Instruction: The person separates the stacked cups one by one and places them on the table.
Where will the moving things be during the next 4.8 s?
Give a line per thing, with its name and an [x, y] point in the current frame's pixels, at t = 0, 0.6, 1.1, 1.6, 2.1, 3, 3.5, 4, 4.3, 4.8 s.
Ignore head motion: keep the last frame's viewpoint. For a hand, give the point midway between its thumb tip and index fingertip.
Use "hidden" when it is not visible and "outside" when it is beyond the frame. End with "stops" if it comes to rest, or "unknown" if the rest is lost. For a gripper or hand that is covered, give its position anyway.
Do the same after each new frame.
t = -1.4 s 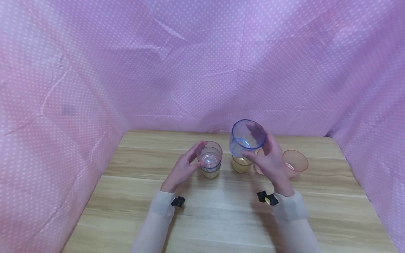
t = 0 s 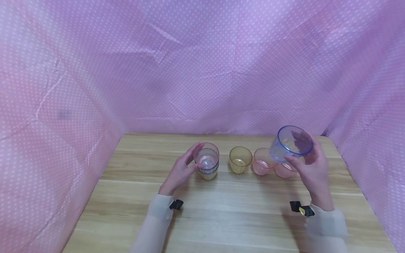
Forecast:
blue transparent cup: [291, 145] [310, 146] [323, 148] [329, 149] [332, 152] [328, 159] [321, 162] [316, 165] stops
right hand: [293, 145] [313, 146] [326, 148] [333, 150] [335, 153] [332, 158] unknown

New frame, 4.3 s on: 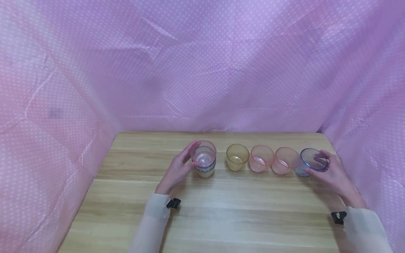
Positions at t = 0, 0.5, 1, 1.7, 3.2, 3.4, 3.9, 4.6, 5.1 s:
right hand: [314, 161] [324, 157] [318, 152] [268, 148] [204, 154] [203, 154] [203, 154] [203, 153] [203, 151]

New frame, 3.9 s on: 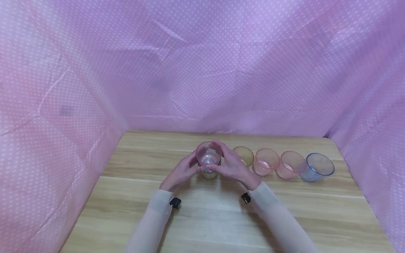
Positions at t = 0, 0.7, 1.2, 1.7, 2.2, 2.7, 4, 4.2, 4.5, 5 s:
pink transparent cup: [209, 155] [209, 154] [209, 151] [216, 147] [230, 147] [244, 152] [287, 160] [292, 161] [304, 165] [322, 170]
right hand: [208, 155] [208, 154] [209, 151] [216, 148] [229, 147] [244, 153] [288, 159] [295, 161] [306, 164] [326, 171]

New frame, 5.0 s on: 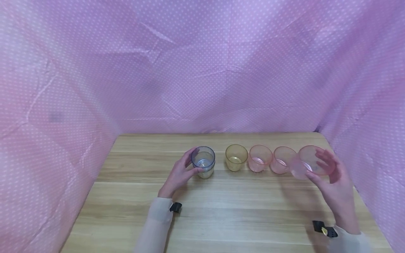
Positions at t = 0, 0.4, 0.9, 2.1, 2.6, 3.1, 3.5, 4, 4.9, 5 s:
pink transparent cup: [312, 163] [324, 166] [329, 169] [327, 183] [322, 184] stops
right hand: [316, 164] [328, 166] [334, 170] [331, 179] [327, 180] [331, 180] [323, 171] [268, 168] [205, 156] [203, 157]

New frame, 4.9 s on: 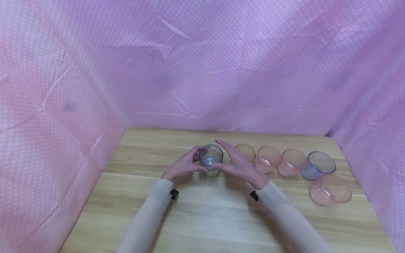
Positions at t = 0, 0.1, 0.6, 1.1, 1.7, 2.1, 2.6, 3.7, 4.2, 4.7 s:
blue transparent cup: [211, 157] [211, 157] [212, 158] [212, 157] [216, 152] [229, 149] [260, 150] [297, 174] [298, 182] [297, 183]
right hand: [213, 154] [211, 155] [210, 157] [210, 157] [214, 152] [228, 150] [259, 152] [299, 175] [299, 181] [299, 183]

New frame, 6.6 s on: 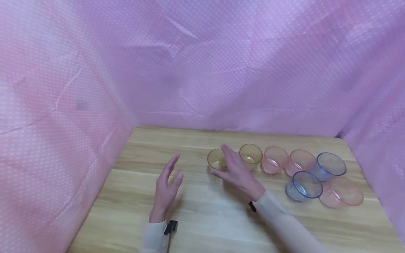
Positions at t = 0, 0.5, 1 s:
yellow transparent cup: [218, 162] [227, 164] hidden
right hand: [216, 160] [224, 163] unknown

